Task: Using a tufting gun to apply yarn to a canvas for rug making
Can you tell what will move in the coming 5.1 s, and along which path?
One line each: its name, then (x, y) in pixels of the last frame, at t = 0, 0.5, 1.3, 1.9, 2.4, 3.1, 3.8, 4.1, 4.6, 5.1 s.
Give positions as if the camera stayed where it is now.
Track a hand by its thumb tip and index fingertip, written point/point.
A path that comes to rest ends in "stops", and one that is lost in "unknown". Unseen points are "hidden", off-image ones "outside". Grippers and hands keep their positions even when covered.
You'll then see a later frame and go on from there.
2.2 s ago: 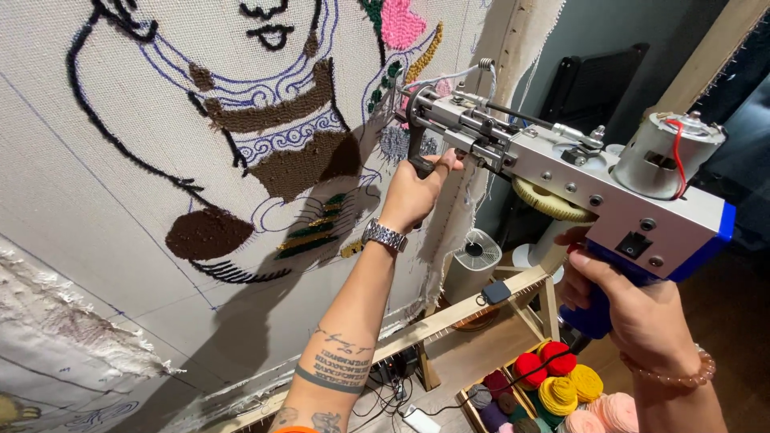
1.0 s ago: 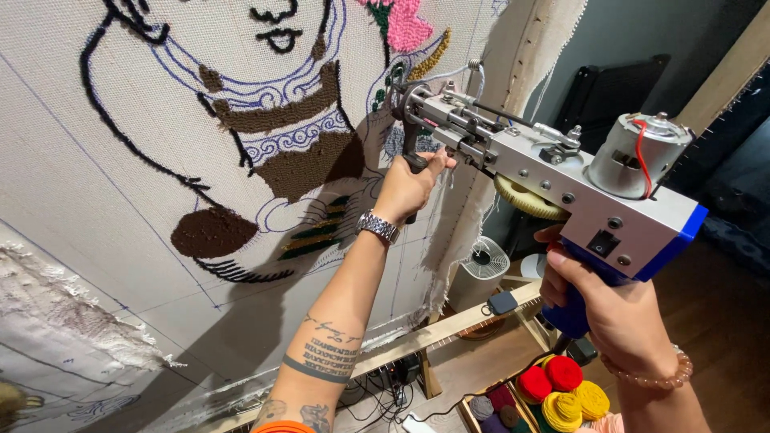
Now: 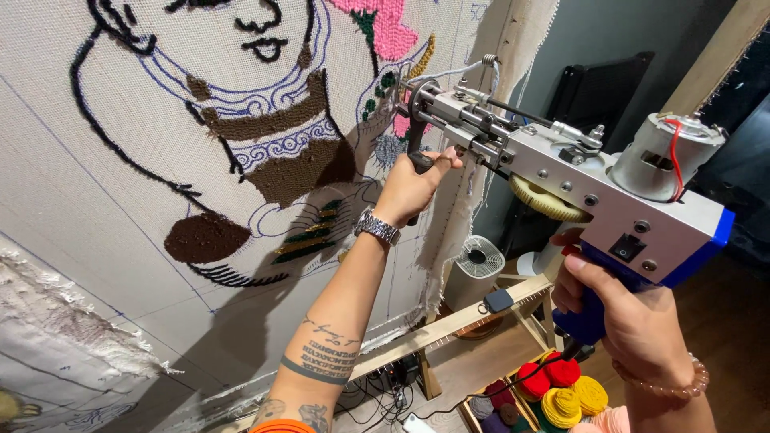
silver and blue tufting gun: (575, 191) (578, 192) (578, 186) (575, 184) (550, 165) (526, 151) (565, 172) (585, 178) (596, 177) (628, 178)
light blue-grey yarn strand: (472, 67) (472, 67) (470, 62) (465, 59) (452, 54) (442, 39) (468, 55) (488, 51) (500, 53) (519, 39)
left hand: (454, 151)/(461, 168) (455, 149)/(462, 168) (454, 147)/(461, 164) (452, 147)/(461, 159) (442, 140)/(451, 155) (432, 126)/(445, 142) (457, 157)/(459, 137) (470, 153)/(470, 135) (396, 85)/(393, 66) (415, 63)/(413, 47)
right hand: (572, 257)/(552, 244) (574, 257)/(554, 244) (575, 250)/(559, 239) (574, 248)/(561, 241) (551, 235)/(538, 219) (522, 219)/(515, 214) (575, 244)/(551, 225) (595, 253)/(565, 234) (603, 249)/(575, 229) (629, 269)/(608, 259)

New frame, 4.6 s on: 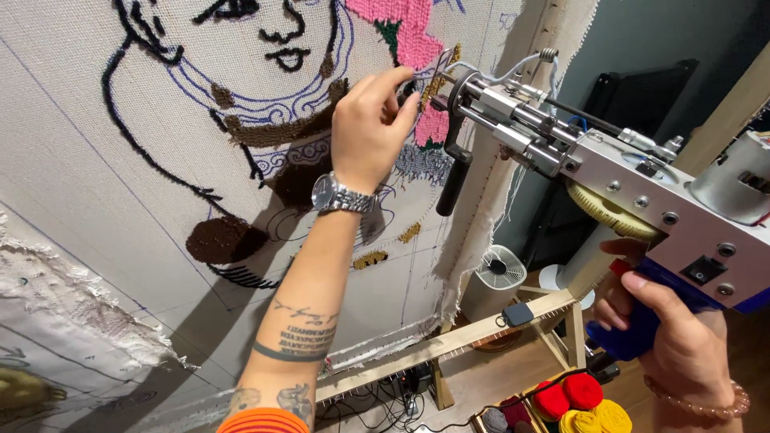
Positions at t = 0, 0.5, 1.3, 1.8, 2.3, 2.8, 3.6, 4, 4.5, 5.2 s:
silver and blue tufting gun: (626, 197) (662, 199) (674, 210) (665, 204) (667, 203) (681, 209) (580, 254) (522, 261) (506, 273) (519, 275)
light blue-grey yarn strand: (525, 63) (546, 49) (548, 57) (543, 55) (548, 50) (564, 52) (459, 166) (437, 199) (432, 213) (441, 212)
left hand: (414, 95)/(412, 75) (433, 74)/(432, 56) (419, 95)/(415, 90) (423, 104)/(413, 80) (428, 58)/(430, 55) (411, 108)/(422, 97) (458, 251)/(464, 253) (433, 271)/(433, 289) (422, 283)/(414, 309) (426, 282)/(424, 304)
right hand: (630, 275)/(600, 252) (659, 298)/(635, 286) (675, 313)/(646, 302) (667, 306)/(640, 298) (667, 304)/(649, 301) (679, 312)/(639, 278) (656, 317)/(622, 294) (515, 214)/(519, 194) (478, 221)/(475, 220) (508, 220)/(513, 232)

